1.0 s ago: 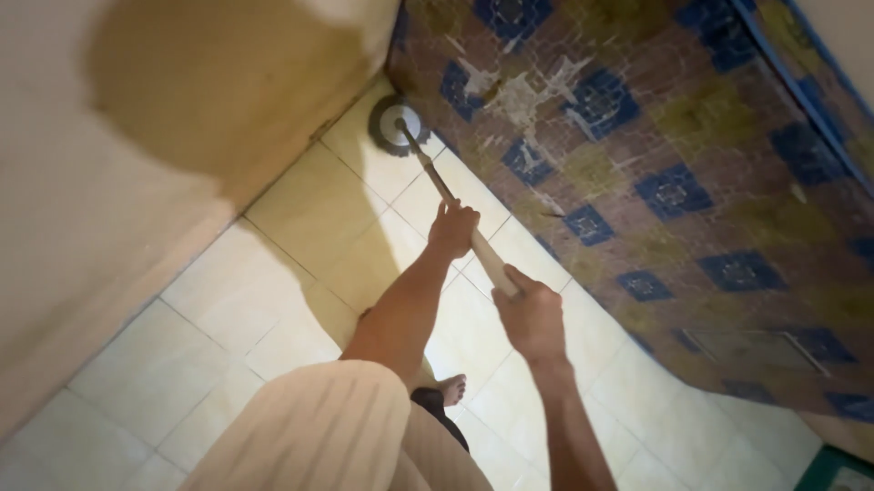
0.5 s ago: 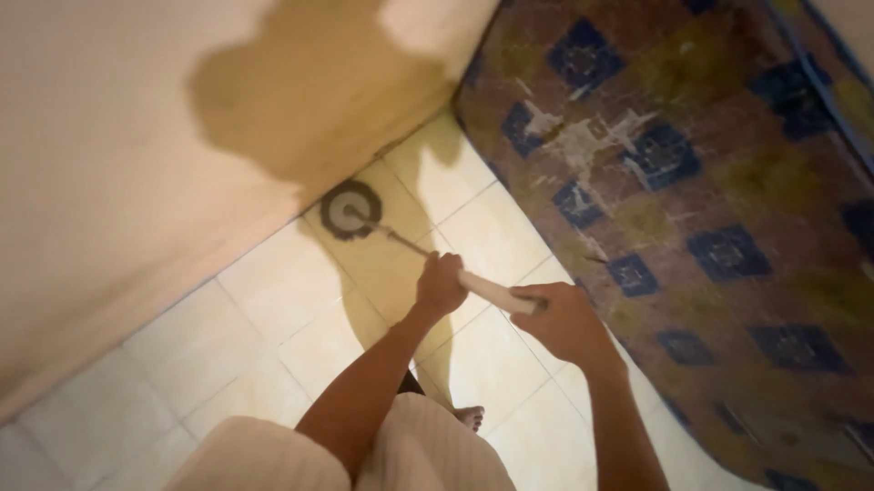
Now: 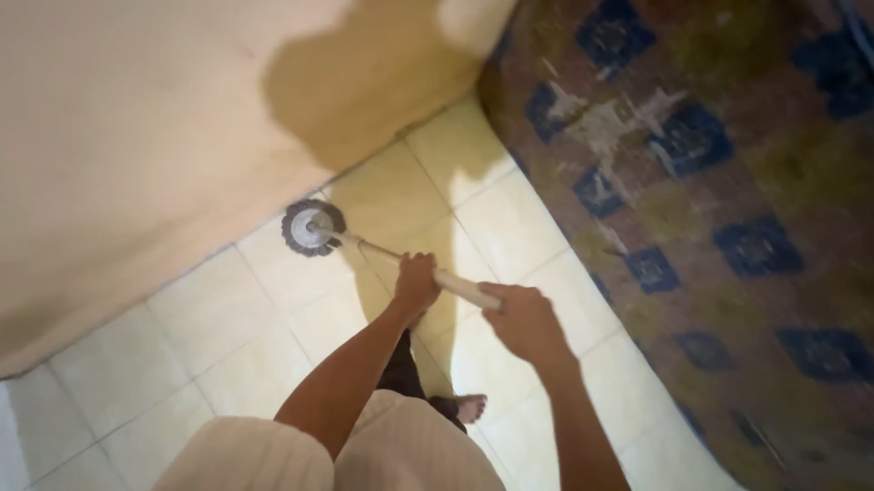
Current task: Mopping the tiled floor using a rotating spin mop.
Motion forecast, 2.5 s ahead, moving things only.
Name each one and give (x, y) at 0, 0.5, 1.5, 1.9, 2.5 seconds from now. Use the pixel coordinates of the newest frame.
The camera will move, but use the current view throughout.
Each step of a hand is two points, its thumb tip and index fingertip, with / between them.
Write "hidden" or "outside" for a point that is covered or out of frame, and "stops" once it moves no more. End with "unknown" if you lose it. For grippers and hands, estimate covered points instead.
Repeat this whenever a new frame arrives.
spin mop with round head: (391, 255) (541, 210) (410, 300) (554, 250) (486, 326)
left hand: (443, 272)/(436, 269) (571, 255)/(572, 245) (461, 304)/(450, 311) (580, 290)/(571, 288) (530, 335)/(526, 331)
right hand: (485, 316)/(481, 288) (659, 303)/(672, 293) (526, 320)/(522, 351) (689, 338)/(662, 360) (651, 365)/(642, 398)

